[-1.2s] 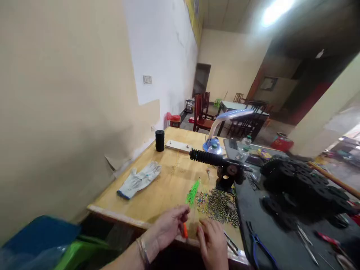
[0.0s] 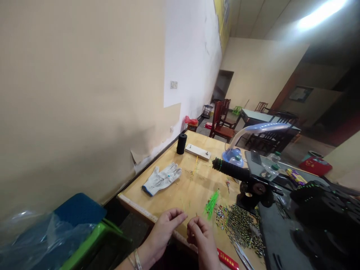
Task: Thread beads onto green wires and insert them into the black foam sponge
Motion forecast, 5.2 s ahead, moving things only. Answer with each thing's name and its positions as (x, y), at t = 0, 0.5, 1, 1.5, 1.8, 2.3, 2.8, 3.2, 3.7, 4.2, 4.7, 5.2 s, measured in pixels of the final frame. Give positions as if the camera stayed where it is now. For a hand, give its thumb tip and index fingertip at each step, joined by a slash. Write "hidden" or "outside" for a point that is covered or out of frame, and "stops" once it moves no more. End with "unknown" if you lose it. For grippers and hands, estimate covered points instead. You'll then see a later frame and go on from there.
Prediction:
thin yellow-green wire with looped end: (187, 218) (157, 229) (157, 230) (164, 232) (160, 218) (203, 221) (204, 228) (204, 231) (203, 233) (202, 233) (196, 226) (195, 225)
left hand: (188, 213)/(185, 220) (151, 223)/(149, 232) (158, 239)/(157, 246) (165, 237)/(162, 244) (160, 213)/(158, 218) (211, 227)/(206, 233) (201, 232)/(193, 236) (198, 234)/(191, 239) (196, 237)/(189, 240) (195, 236)/(188, 239) (198, 220)/(198, 225) (198, 219)/(196, 229)
right hand: (189, 218)/(191, 230) (174, 222)/(168, 218) (173, 227)/(164, 220) (169, 233)/(164, 235) (195, 211)/(194, 216) (208, 217)/(206, 216) (222, 210)/(221, 211) (222, 210)/(222, 210) (226, 208)/(226, 209) (229, 209)/(229, 210) (198, 234)/(197, 243) (194, 229)/(194, 240)

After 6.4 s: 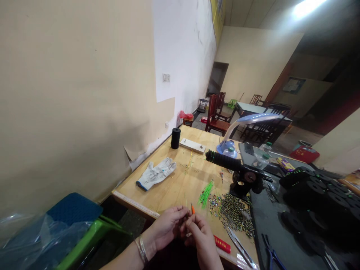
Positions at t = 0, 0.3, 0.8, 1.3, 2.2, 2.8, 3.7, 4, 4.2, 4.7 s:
thin yellow-green wire with looped end: (188, 214) (188, 214) (188, 214) (188, 213) (188, 213) (188, 213) (183, 205) (182, 203) (182, 203) (181, 199)
left hand: (190, 208)/(188, 217) (190, 208)/(188, 217) (190, 208)/(189, 218) (190, 208)/(189, 218) (190, 207)/(189, 217) (191, 207)/(189, 216) (187, 202)/(182, 211) (186, 199)/(182, 205) (185, 199)/(181, 206) (183, 194)/(180, 200)
right hand: (186, 218)/(187, 228) (186, 218)/(188, 228) (186, 217)/(188, 228) (186, 218)/(188, 227) (186, 217)/(188, 227) (187, 217)/(189, 226) (181, 211)/(183, 219) (177, 212)/(180, 217) (178, 209)/(180, 213) (178, 207)/(179, 207)

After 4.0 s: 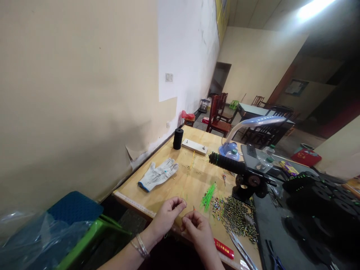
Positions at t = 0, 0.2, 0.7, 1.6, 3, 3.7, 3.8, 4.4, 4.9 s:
thin yellow-green wire with looped end: (185, 207) (186, 207) (184, 202) (182, 200) (184, 200) (185, 200) (185, 199) (186, 199) (188, 201)
left hand: (189, 203)/(185, 209) (189, 203)/(185, 210) (187, 197)/(183, 204) (185, 195)/(181, 201) (188, 195)/(184, 202) (188, 195)/(185, 201) (188, 195)/(185, 201) (188, 195)/(186, 202) (190, 199)/(188, 204)
right hand: (181, 216)/(183, 221) (181, 213)/(182, 217) (181, 211)/(182, 211) (179, 207)/(180, 211) (181, 207)/(183, 212) (182, 206)/(184, 212) (181, 207)/(183, 213) (183, 205)/(186, 210) (186, 204)/(188, 211)

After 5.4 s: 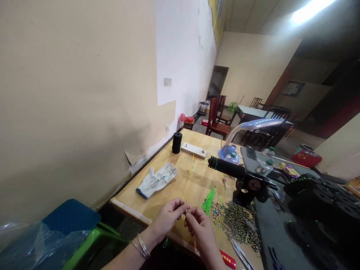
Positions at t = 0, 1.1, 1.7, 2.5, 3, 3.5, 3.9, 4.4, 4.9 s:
thin yellow-green wire with looped end: (187, 208) (188, 209) (188, 209) (188, 210) (188, 210) (189, 212) (189, 212) (190, 213) (193, 216)
left hand: (190, 205)/(187, 211) (191, 205)/(188, 213) (191, 207)/(188, 213) (191, 208)/(189, 214) (191, 208)/(188, 214) (191, 209)/(188, 215) (191, 210)/(188, 216) (190, 223)/(188, 227) (187, 233)/(186, 232)
right hand: (186, 211)/(187, 218) (185, 211)/(187, 218) (187, 211)/(188, 219) (187, 212)/(189, 220) (187, 213)/(189, 220) (189, 213)/(190, 221) (188, 214)/(189, 221) (191, 205)/(190, 208) (196, 205)/(199, 208)

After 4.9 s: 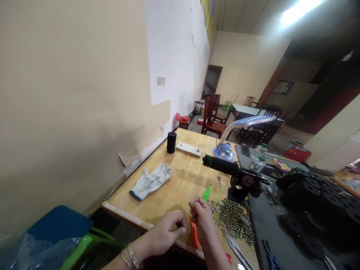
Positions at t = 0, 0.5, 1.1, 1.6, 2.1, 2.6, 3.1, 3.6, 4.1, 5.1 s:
left hand: (182, 232)/(181, 232) (182, 232)/(180, 234) (181, 233)/(180, 234) (180, 231)/(179, 233) (186, 212)/(181, 217) (186, 214)/(183, 217) stops
right hand: (191, 204)/(193, 206) (201, 195)/(202, 197) (188, 211)/(192, 218) (197, 200)/(200, 205) (186, 220)/(186, 226) (183, 222)/(184, 229) (182, 220)/(185, 226) stops

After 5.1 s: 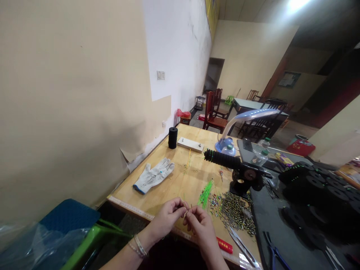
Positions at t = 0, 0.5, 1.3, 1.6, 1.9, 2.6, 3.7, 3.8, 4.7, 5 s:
thin yellow-green wire with looped end: (187, 209) (187, 210) (188, 210) (188, 210) (188, 210) (188, 211) (196, 210) (196, 211) (199, 215) (200, 218)
left hand: (189, 208)/(187, 211) (189, 209)/(187, 212) (188, 210)/(186, 214) (187, 210)/(187, 213) (188, 210)/(186, 214) (190, 210)/(187, 214) (188, 225)/(187, 226) (188, 224)/(187, 225) (188, 222)/(185, 224) (190, 220)/(186, 223)
right hand: (186, 211)/(188, 218) (186, 212)/(188, 218) (186, 213)/(189, 219) (186, 212)/(189, 218) (186, 212)/(189, 218) (186, 212)/(188, 219) (202, 201)/(205, 205) (204, 200)/(206, 204) (212, 201)/(211, 205) (217, 211)/(212, 210)

